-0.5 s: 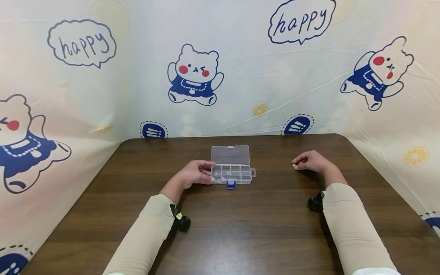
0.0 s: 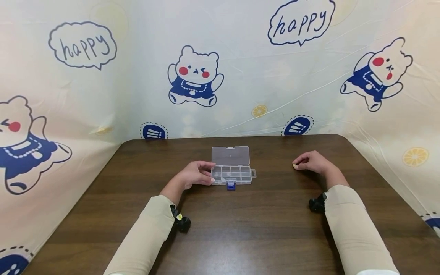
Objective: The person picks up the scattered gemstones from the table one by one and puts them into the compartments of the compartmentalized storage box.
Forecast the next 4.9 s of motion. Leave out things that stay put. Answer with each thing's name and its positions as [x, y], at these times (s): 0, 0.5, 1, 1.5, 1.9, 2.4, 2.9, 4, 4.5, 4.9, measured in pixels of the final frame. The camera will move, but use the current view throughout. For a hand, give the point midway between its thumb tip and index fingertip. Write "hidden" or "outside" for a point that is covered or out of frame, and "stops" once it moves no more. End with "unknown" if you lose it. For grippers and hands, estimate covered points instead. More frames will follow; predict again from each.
yellow gemstone: [294, 165] [294, 163] [293, 161] [289, 162] [286, 162] [283, 160] [278, 160] [260, 164] [254, 163] [249, 162]
right hand: [288, 167] [287, 164] [286, 162] [283, 163] [280, 164] [277, 161] [273, 161] [254, 165] [249, 165] [244, 164]

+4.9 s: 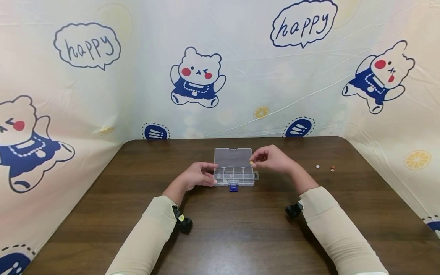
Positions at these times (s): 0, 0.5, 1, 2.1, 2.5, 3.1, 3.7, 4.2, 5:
yellow gemstone: [251, 163] [245, 163] [240, 164] [235, 172] stops
right hand: [245, 165] [240, 164] [234, 167] [236, 164] [239, 164] [246, 166] [256, 166] [263, 166] [276, 165]

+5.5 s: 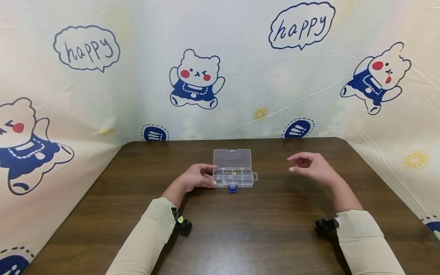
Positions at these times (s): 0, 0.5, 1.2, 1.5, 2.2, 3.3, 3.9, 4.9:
right hand: [284, 165] [291, 165] [302, 165] [307, 165] [313, 166] [324, 169] [327, 172] [326, 173]

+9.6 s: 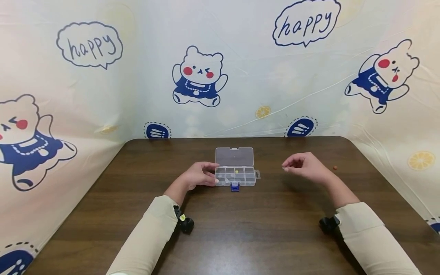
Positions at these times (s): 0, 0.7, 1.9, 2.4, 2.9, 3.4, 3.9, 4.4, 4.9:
small pale gemstone: [283, 167] [269, 166] [251, 169] [245, 170] [241, 173] hidden hidden hidden hidden
right hand: [278, 169] [264, 168] [246, 171] [240, 172] [236, 176] [237, 177] [241, 173] [249, 170] [261, 166]

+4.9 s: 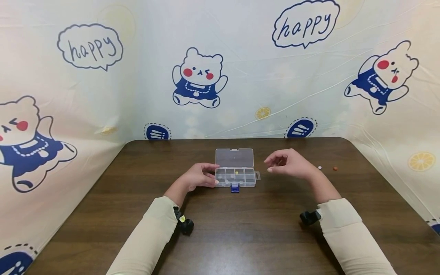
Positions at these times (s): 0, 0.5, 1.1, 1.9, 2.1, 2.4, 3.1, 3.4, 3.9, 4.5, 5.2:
right hand: [261, 167] [273, 165] [286, 164] [306, 163] [310, 164] [313, 164] [315, 165] [315, 168] stops

